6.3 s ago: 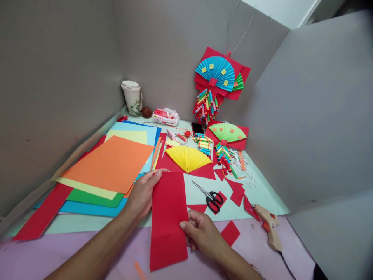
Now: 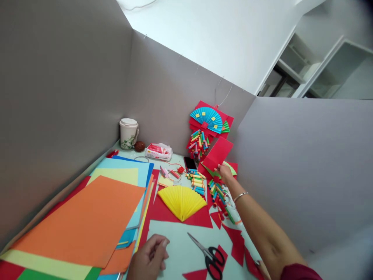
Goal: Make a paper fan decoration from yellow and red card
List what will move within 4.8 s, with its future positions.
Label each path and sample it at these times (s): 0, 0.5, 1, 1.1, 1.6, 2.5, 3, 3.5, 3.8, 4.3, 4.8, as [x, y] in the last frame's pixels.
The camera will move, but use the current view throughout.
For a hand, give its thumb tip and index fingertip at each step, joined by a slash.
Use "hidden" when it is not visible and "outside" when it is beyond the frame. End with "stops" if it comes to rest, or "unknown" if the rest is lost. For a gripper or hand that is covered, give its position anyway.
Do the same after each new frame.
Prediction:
folded red card strip: [216, 155] [192, 222] [165, 228] [159, 221] [159, 218] [140, 224] [146, 232] [151, 237] stops
black-handled scissors: [209, 254] [209, 254] [209, 254] [209, 254] [209, 255] [195, 266] outside outside stops
left hand: [170, 239]/[170, 248] [172, 240]/[173, 241] [173, 237]/[172, 243] [168, 232]/[169, 232] [168, 237]/[162, 238] [158, 233]/[153, 229] [167, 240]/[162, 246] [171, 245]/[165, 263] [172, 246]/[168, 258] [172, 246]/[168, 259] [175, 249]/[173, 253]
right hand: [216, 161]/[215, 160] [205, 224]/[204, 224] [211, 246]/[205, 236] [216, 251]/[211, 238] [221, 266]/[211, 253] outside/[190, 256] outside/[178, 275] outside/[180, 271] outside/[180, 271] outside/[180, 271] outside/[181, 271]

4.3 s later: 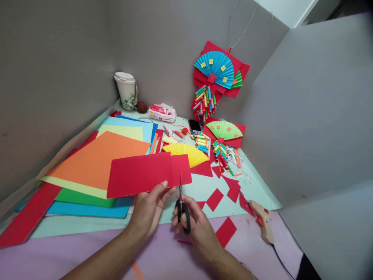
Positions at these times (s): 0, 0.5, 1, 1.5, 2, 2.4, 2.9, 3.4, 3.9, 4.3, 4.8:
folded red card strip: [150, 174] [151, 173] [151, 173] [153, 173] [142, 166] [138, 165] [154, 169] [168, 178] [185, 178] [179, 226] [185, 227]
black-handled scissors: [181, 203] [182, 203] [181, 204] [180, 203] [181, 205] [180, 209] [184, 212] stops
left hand: [169, 181]/[166, 189] [172, 183]/[170, 186] [172, 183]/[169, 190] [172, 184]/[170, 188] [164, 176]/[160, 176] [163, 175]/[159, 174] [175, 183]/[173, 188] [183, 193]/[182, 202] [153, 165]/[163, 163] [180, 188]/[187, 191] [184, 191]/[185, 188]
right hand: [178, 212]/[177, 198] [178, 213]/[178, 199] [178, 214]/[178, 199] [177, 213]/[178, 199] [181, 218]/[179, 200] [189, 221]/[178, 206] [189, 216]/[182, 203] [199, 197]/[196, 200] [216, 189]/[215, 186] [213, 197]/[208, 190] [202, 196]/[198, 191]

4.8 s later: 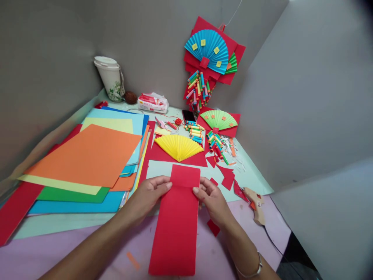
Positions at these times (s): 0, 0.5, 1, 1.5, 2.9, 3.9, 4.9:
folded red card strip: [177, 218] [172, 212] [151, 186] [156, 191] [172, 203] [175, 206] [177, 206]
black-handled scissors: [176, 204] [176, 204] [176, 204] [193, 190] [213, 185] stops
left hand: [176, 184]/[177, 180] [168, 175]/[168, 175] [143, 162]/[143, 158] [151, 165]/[150, 162] [163, 178]/[162, 174] [165, 192]/[172, 188] [167, 193]/[173, 188]
right hand: [195, 187]/[191, 183] [192, 186]/[188, 184] [187, 185]/[186, 179] [201, 194]/[196, 186] [187, 220]/[186, 206] [195, 155]/[193, 150] [204, 137]/[203, 134]

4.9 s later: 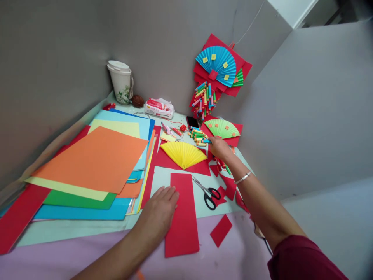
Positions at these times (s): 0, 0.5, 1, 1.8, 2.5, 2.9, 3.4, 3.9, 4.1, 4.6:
blue paper tube: hidden [177, 188] [178, 188] [178, 185] stops
blue paper tube: hidden [179, 193] [185, 192] [188, 182] stops
left hand: [174, 201]/[179, 196] [175, 189]/[176, 184] [179, 193]/[175, 186] [173, 190]/[175, 185] [174, 185]/[172, 179] [171, 185]/[172, 180] [170, 187]/[172, 180] [169, 186]/[172, 182] stops
right hand: [209, 145]/[208, 142] [185, 186]/[175, 182] [190, 187]/[189, 181] stops

